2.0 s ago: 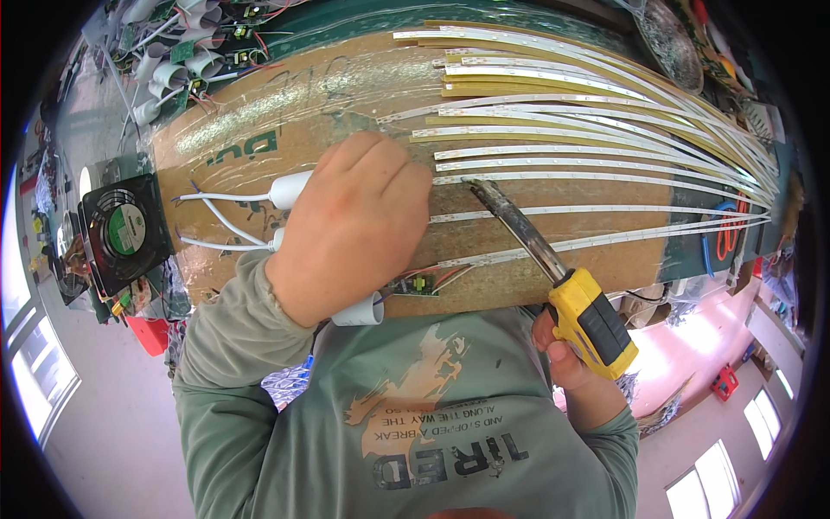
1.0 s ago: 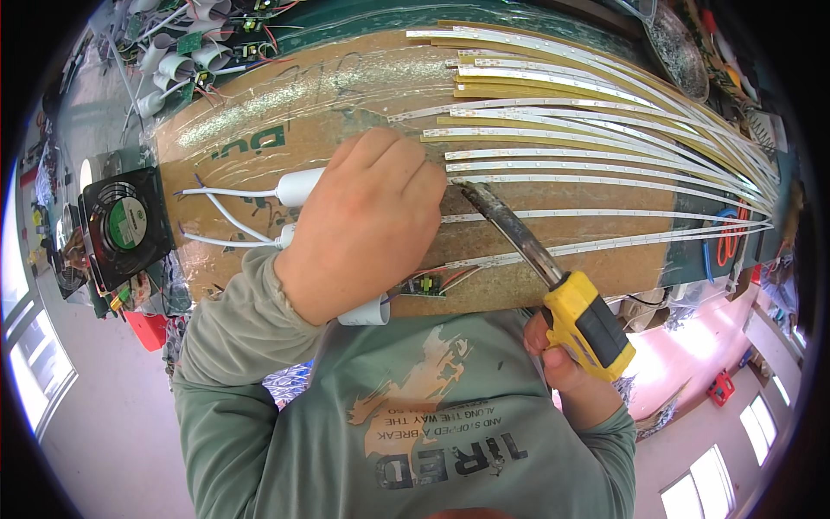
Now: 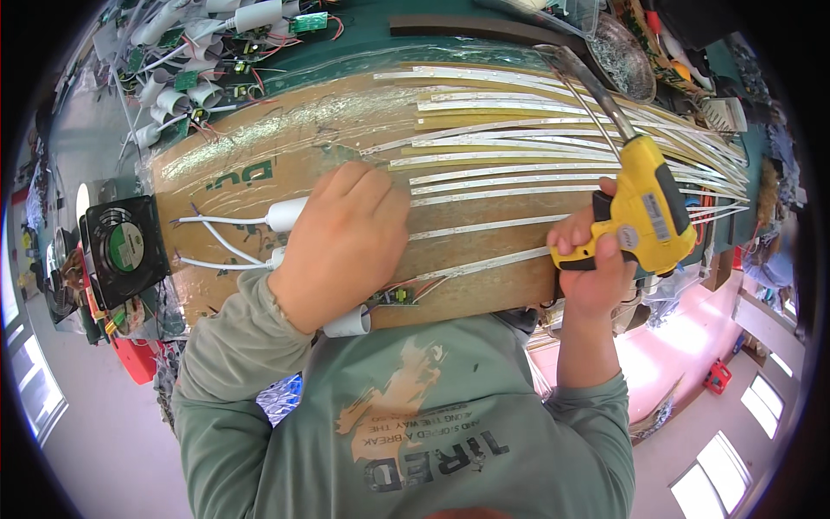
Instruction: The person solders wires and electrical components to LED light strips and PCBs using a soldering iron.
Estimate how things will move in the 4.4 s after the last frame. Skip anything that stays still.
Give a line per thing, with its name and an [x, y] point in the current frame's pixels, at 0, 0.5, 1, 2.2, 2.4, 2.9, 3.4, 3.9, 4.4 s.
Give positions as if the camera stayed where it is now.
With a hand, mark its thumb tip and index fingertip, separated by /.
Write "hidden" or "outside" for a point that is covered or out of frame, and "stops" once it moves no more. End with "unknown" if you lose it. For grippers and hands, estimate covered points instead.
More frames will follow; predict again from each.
yellow soldering gun: [645, 182] [609, 182] [616, 194] [619, 188] [616, 192] [558, 178] [432, 143] [428, 148] [486, 155]
white lamp socket with cable and driver board: [278, 258] [276, 259] hidden [301, 264] stops
white lamp socket with cable and driver board: hidden hidden hidden [273, 116] [266, 87] hidden hidden hidden hidden
long white LED strip: [577, 188] [566, 188] [524, 220] [619, 204] stops
left hand: [392, 219]/[398, 207] [390, 220]/[397, 207] [374, 257]/[383, 231] [108, 132]/[97, 116] [176, 133]/[160, 103] [305, 157]/[329, 140] [395, 220]/[412, 205] [404, 215]/[414, 196] [425, 217]/[428, 200]
right hand: [610, 238]/[601, 176] [556, 255]/[568, 189] [561, 256]/[581, 184] [569, 252]/[583, 181] [561, 251]/[573, 202] [517, 239]/[528, 211] [414, 233]/[453, 151] [418, 225]/[450, 150] [449, 220]/[468, 178]

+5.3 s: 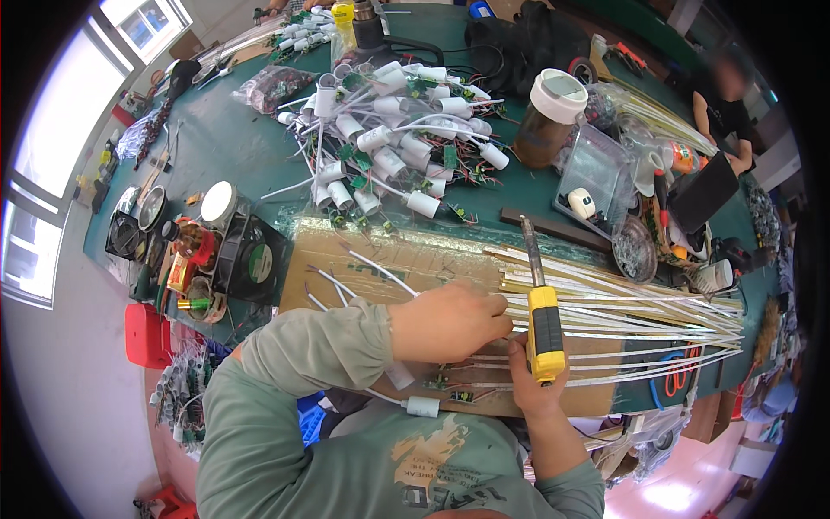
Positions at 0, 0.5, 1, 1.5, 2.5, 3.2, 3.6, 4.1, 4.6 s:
yellow soldering gun: [543, 315] [587, 331] [595, 357] [587, 374] [542, 363] [576, 375] [573, 374] [577, 380] [529, 360]
left hand: [486, 341]/[487, 331] [467, 327]/[477, 321] [479, 304]/[484, 297] [477, 308]/[476, 299] [464, 308]/[465, 303] [467, 312]/[473, 303] [464, 320]/[468, 313] [467, 324]/[469, 315] [455, 316]/[463, 310]
right hand: [511, 349]/[532, 323] [538, 358]/[552, 347] [542, 383]/[568, 354] [538, 401]/[558, 374] [514, 392]/[524, 376] [527, 400]/[530, 391] [526, 400]/[536, 381] [525, 404]/[533, 387] [502, 400]/[534, 362]

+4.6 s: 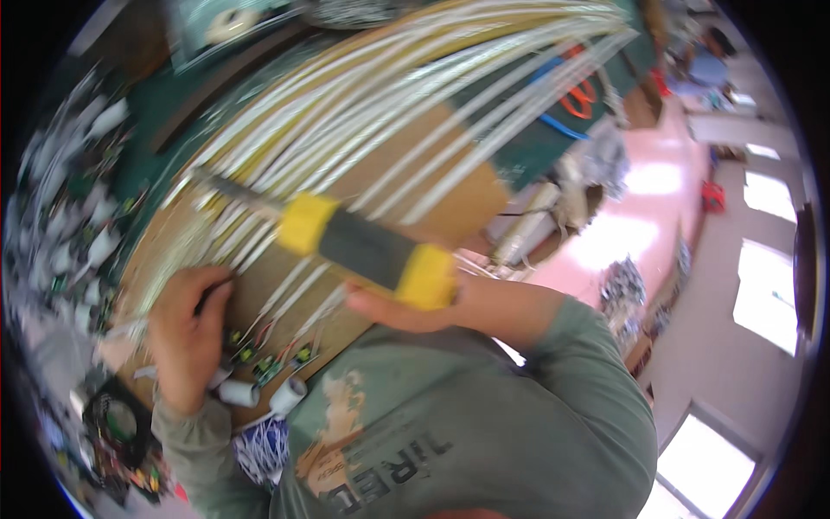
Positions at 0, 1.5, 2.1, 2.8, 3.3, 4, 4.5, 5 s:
yellow soldering gun: [340, 240] [441, 257] [452, 274] [435, 284] [435, 284] [455, 274] stops
left hand: [220, 291]/[220, 275] [263, 294]/[258, 284] [248, 290]/[247, 273] [245, 297]/[247, 276] [245, 297]/[246, 276] [245, 294]/[246, 276] [245, 294]/[245, 277] [247, 287]/[244, 273]
right hand: [358, 309]/[345, 238] [432, 322]/[440, 310] [430, 340]/[436, 323] [419, 344]/[429, 329] [421, 343]/[427, 331] [433, 338]/[438, 325] stops

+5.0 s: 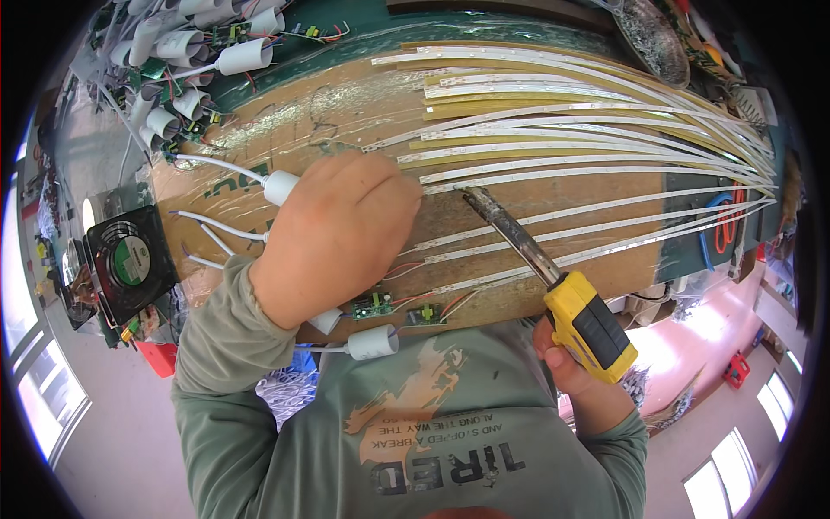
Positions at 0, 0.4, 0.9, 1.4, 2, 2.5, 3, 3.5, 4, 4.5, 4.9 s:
left hand: [403, 207]/[415, 192] [401, 199]/[409, 188] [407, 198]/[407, 189] [404, 201]/[407, 186] [390, 200]/[405, 183] [411, 204]/[417, 190] [409, 201]/[411, 188] stops

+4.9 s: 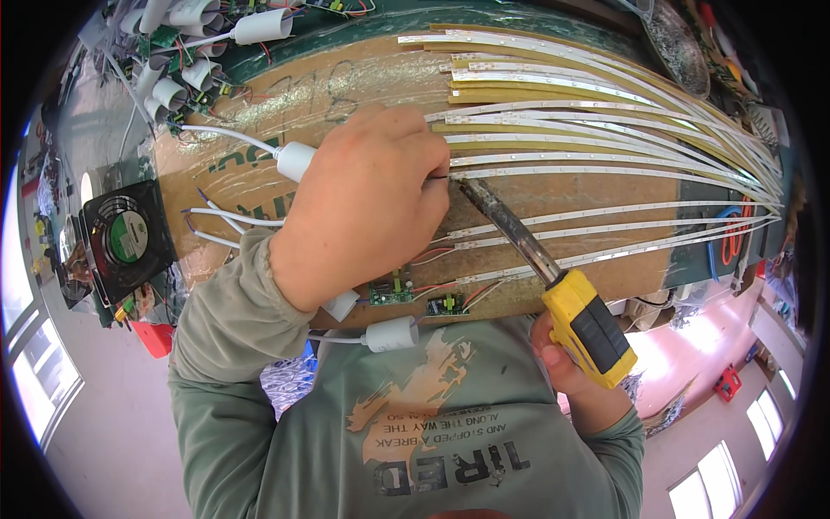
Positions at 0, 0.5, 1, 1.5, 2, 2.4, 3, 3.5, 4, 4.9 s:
yellow soldering gun: [578, 310] [612, 312] [607, 310] [603, 312] [602, 315] [590, 309] [657, 269] [650, 195] [637, 207] [616, 282]
long white LED strip: [608, 170] [608, 170] [608, 170] [608, 170] [608, 170] [608, 170] [608, 170] [602, 177] [591, 176] [615, 180]
left hand: [429, 180]/[427, 172] [428, 180]/[426, 174] [428, 182]/[425, 173] [427, 184]/[425, 173] [418, 189]/[418, 168] [422, 181]/[421, 172] [425, 194]/[430, 180] [411, 188]/[413, 174] [424, 189]/[426, 178] [424, 188]/[428, 178]
right hand: [528, 352]/[535, 343] [557, 356]/[556, 331] [560, 351]/[560, 328] [551, 354]/[550, 334] [549, 356]/[553, 341] [540, 354]/[547, 342] [594, 343]/[588, 245] [596, 279]/[581, 178] [580, 292]/[573, 190] [589, 347]/[580, 289]

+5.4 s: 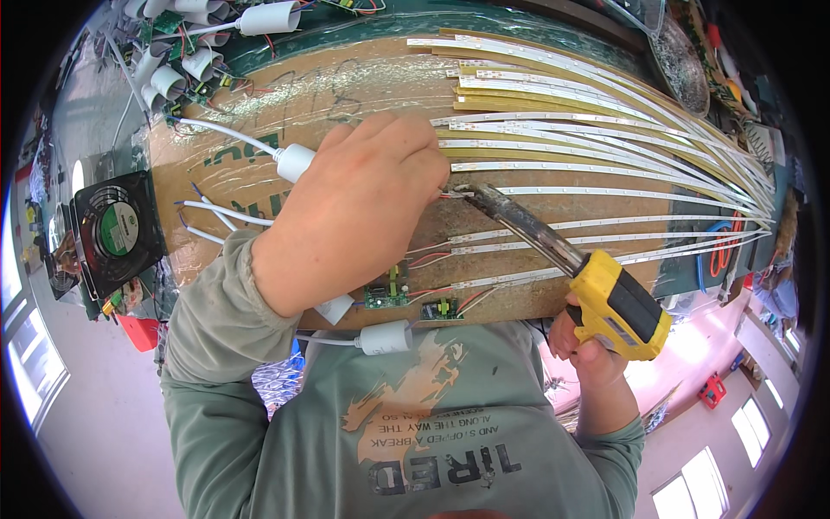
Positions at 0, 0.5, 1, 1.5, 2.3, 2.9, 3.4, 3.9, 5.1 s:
yellow soldering gun: [607, 289] [631, 290] [642, 234] [627, 223] [693, 217] [679, 219] [678, 226] [677, 228] [682, 236]
long white LED strip: [610, 192] [610, 192] [591, 192] [578, 194] [622, 187] [563, 228] [566, 229] [566, 229] [573, 229]
left hand: [422, 193]/[427, 183] [422, 193]/[427, 184] [418, 193]/[426, 183] [420, 197]/[429, 187] [404, 207]/[422, 182] [411, 202]/[426, 174] [422, 160]/[423, 139] [416, 147]/[420, 133] [336, 72]/[343, 40]
right hand: [584, 355]/[569, 292] [603, 355]/[586, 277] [573, 337]/[555, 205] [550, 322]/[534, 194] [634, 296]/[627, 190] [630, 279]/[629, 195] [624, 286]/[626, 202] [617, 283]/[623, 205] [629, 289]/[632, 209]

